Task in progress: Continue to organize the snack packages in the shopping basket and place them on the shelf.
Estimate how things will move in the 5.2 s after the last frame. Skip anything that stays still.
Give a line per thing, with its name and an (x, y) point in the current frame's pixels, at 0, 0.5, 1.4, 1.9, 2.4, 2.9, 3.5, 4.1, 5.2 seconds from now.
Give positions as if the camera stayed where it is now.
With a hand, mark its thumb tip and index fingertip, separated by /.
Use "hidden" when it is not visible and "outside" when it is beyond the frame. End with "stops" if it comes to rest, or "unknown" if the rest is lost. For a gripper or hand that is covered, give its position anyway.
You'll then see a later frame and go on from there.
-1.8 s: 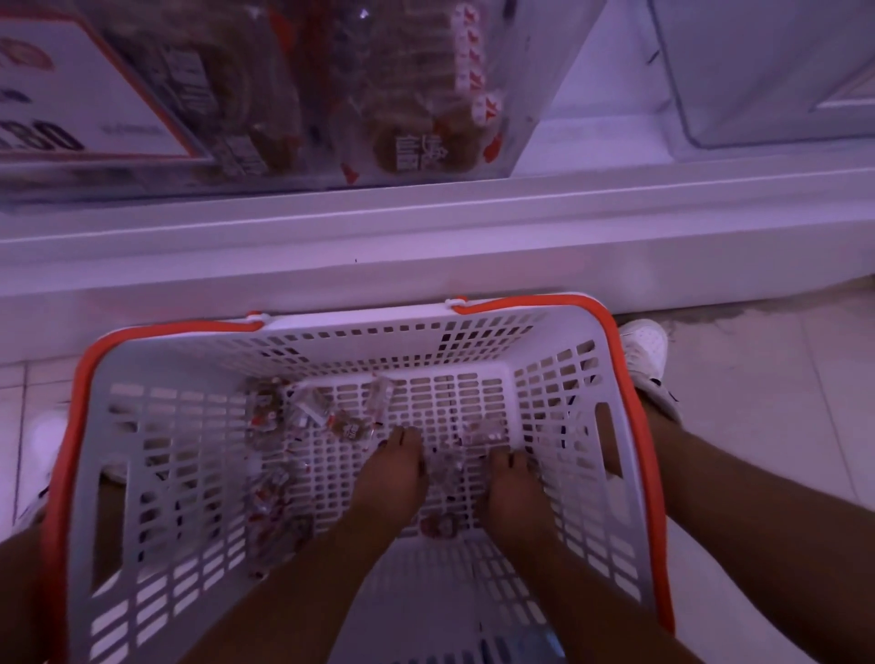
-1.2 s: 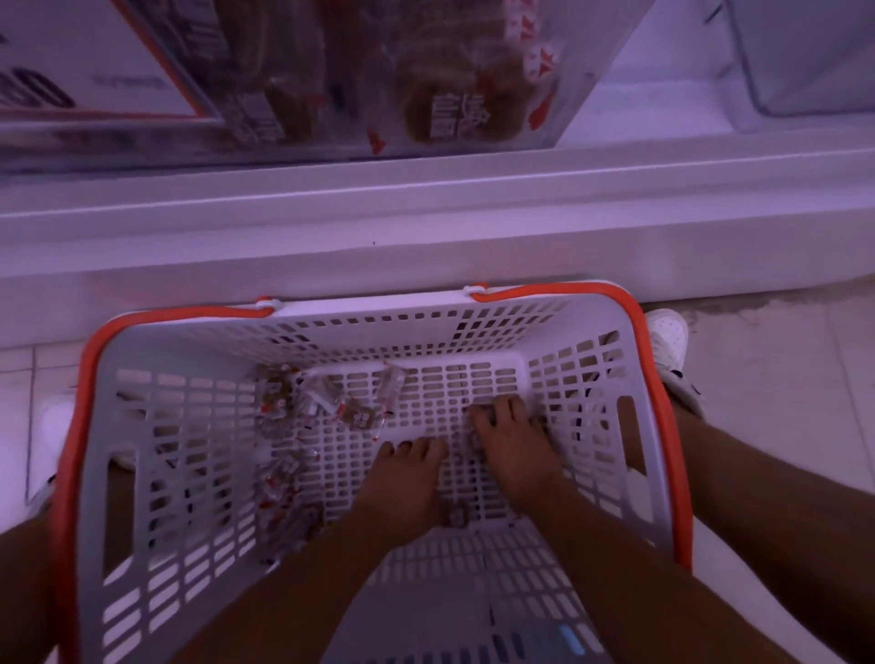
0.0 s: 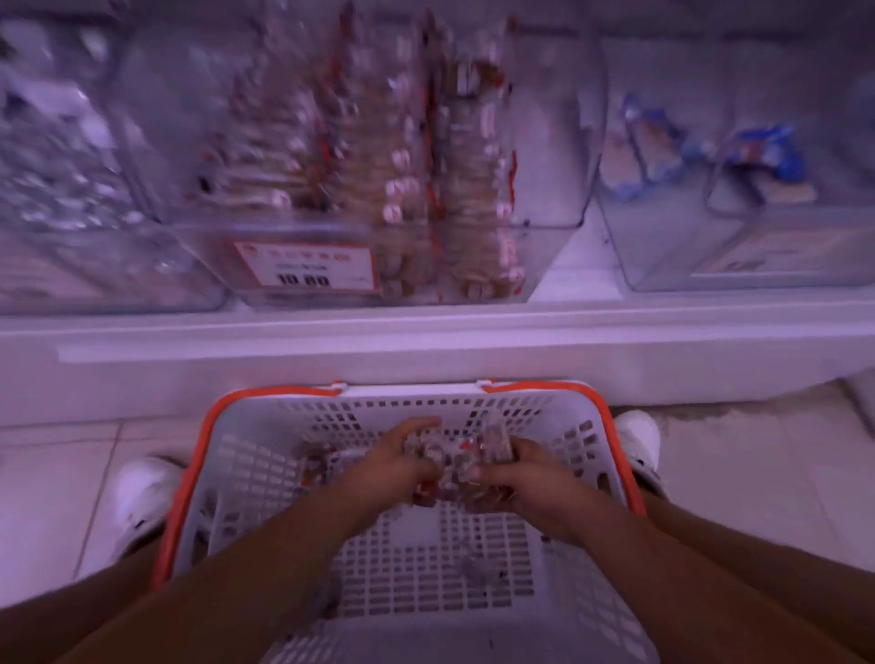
bunch of clear-wrapped brown snack packets: (461, 468) (430, 436) (414, 352) (387, 364) (427, 339) (403, 346) (441, 131) (477, 45) (475, 82)
left hand: (437, 477)/(448, 432) (413, 408)/(419, 347) (387, 307)/(393, 287) (423, 327)/(395, 285) (399, 305)/(381, 263) (440, 311)/(418, 253) (501, 188)/(433, 153) (506, 103)/(494, 3) (500, 134)/(510, 57)
right hand: (464, 482)/(461, 465) (420, 431)/(412, 408) (420, 333)/(405, 337) (391, 392)/(420, 267) (481, 303)/(458, 310) (420, 299)/(339, 313) (495, 151)/(428, 92) outside (705, 54)/(633, 24)

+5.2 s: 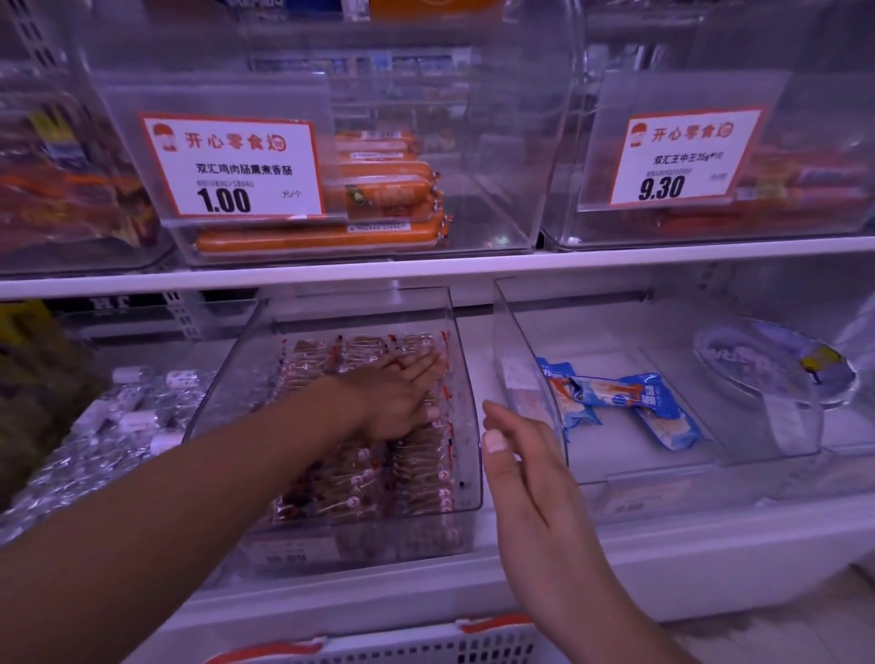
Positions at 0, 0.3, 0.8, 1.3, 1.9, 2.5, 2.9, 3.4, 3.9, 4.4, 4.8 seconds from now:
left hand: (441, 406)/(444, 353) (442, 405)/(443, 344) (433, 404)/(439, 350) outside outside outside outside outside outside outside outside
right hand: (500, 441)/(478, 399) (481, 444)/(466, 411) (489, 444)/(474, 403) outside outside outside outside outside outside outside outside

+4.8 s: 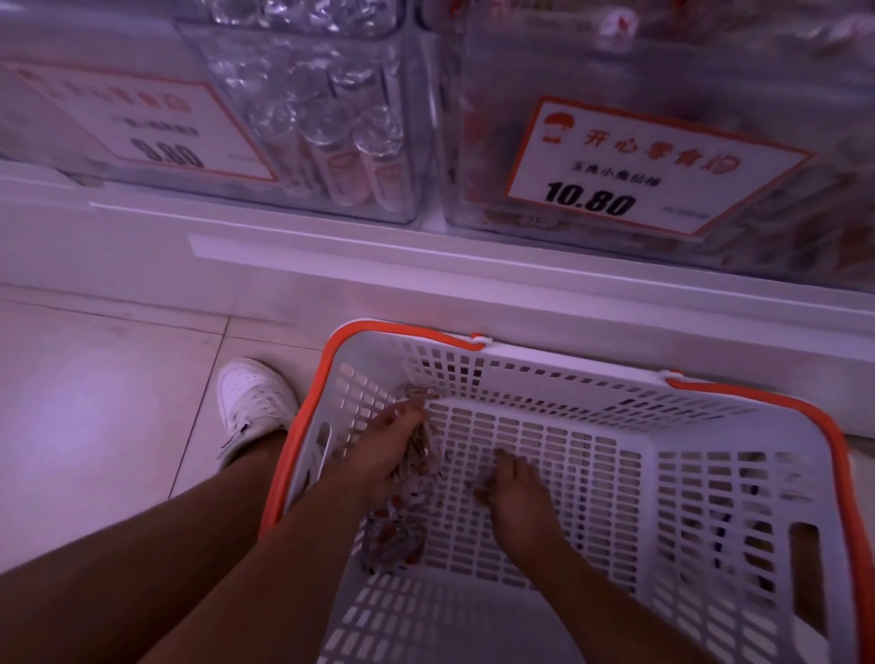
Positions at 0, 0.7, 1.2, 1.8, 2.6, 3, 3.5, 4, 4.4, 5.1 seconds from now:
bunch of clear-wrapped brown snack packets: (431, 459) (754, 461) outside outside hidden hidden hidden hidden hidden hidden
left hand: (427, 407)/(433, 412) outside/(804, 408) outside unknown
right hand: (494, 501)/(498, 455) (738, 454)/(821, 293) (817, 488)/outside outside unknown

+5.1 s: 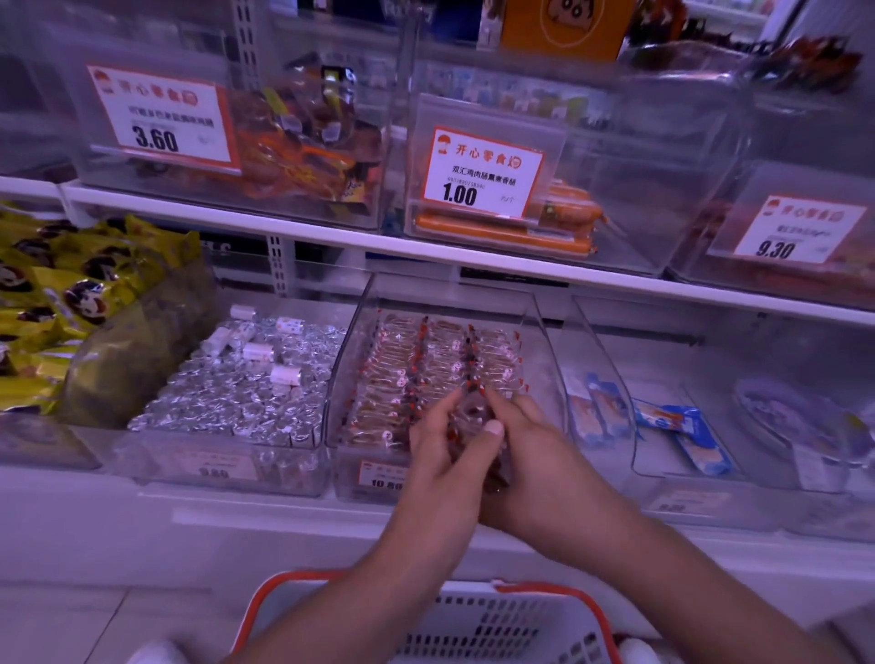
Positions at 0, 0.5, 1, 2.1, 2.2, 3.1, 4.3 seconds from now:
bunch of clear-wrapped brown snack packets: (476, 431) (486, 410) (487, 406) (496, 411) (499, 409) hidden hidden
left hand: (489, 427)/(472, 386) (423, 388)/(424, 373) (447, 429)/(457, 390) (501, 451)/(514, 381) (518, 444)/(524, 377) (479, 462)/(482, 458) outside
right hand: (459, 488)/(463, 386) (496, 445)/(481, 395) (494, 444)/(480, 396) (571, 468)/(568, 417) (579, 456)/(577, 400) (592, 497)/(568, 484) outside

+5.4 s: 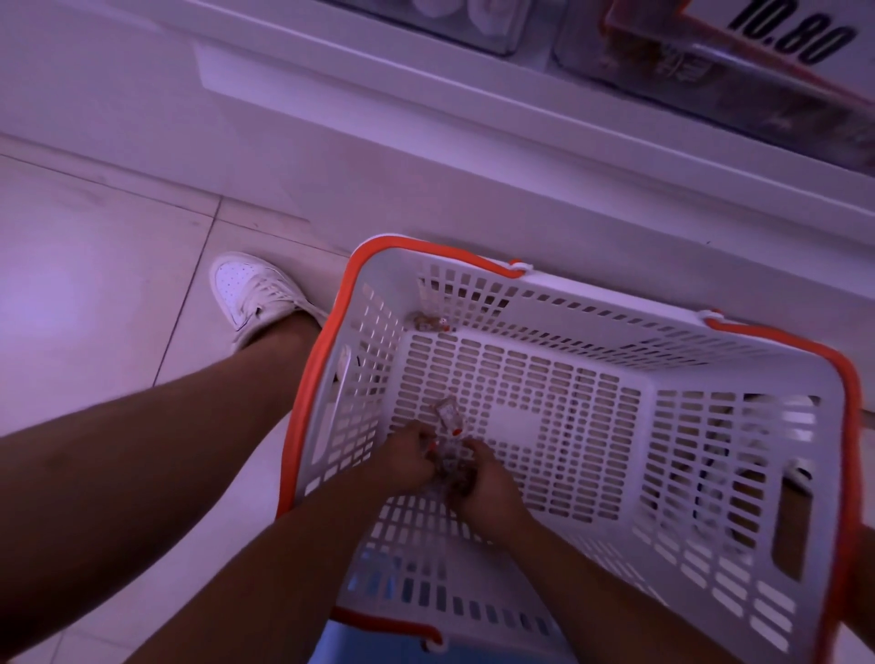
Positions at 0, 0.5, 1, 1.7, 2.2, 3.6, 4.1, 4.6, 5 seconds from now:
bunch of clear-wrapped brown snack packets: (450, 463) (459, 480) (626, 426) hidden hidden hidden hidden hidden hidden
left hand: (433, 462)/(430, 437) (449, 487)/(450, 471) (546, 373)/(557, 381) outside outside outside outside unknown
right hand: (456, 463)/(449, 461) (456, 508)/(461, 475) (627, 413)/(632, 408) outside outside outside outside outside outside

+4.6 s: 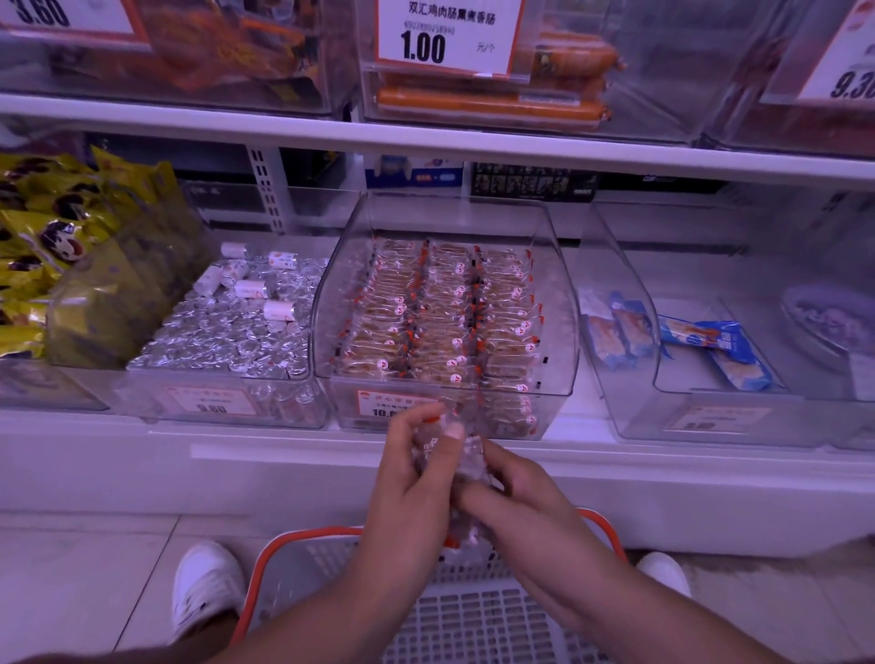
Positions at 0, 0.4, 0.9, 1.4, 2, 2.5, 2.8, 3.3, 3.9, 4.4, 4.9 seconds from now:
bunch of clear-wrapped brown snack packets: (461, 482) (455, 485) (453, 445) (458, 437) (436, 447) (448, 446) (483, 423) (498, 358) (513, 361) (524, 363) (522, 367)
left hand: (458, 424)/(450, 405) (439, 440)/(457, 440) (488, 441)/(466, 379) (478, 422)/(444, 359) (394, 379)/(380, 357) (408, 390)/(437, 402) (450, 363)/(470, 365) (437, 369)/(444, 349) (509, 390)/(511, 364) (518, 380)/(516, 377) (522, 378)/(509, 385)
right hand: (448, 487)/(430, 454) (424, 489)/(422, 437) (439, 468)/(428, 424) (437, 470)/(424, 455) (444, 478)/(436, 466) (431, 464)/(423, 414) (466, 436)/(453, 398) (505, 394)/(497, 355) (547, 373)/(532, 338) (529, 384)/(517, 374) (552, 361)/(528, 349)

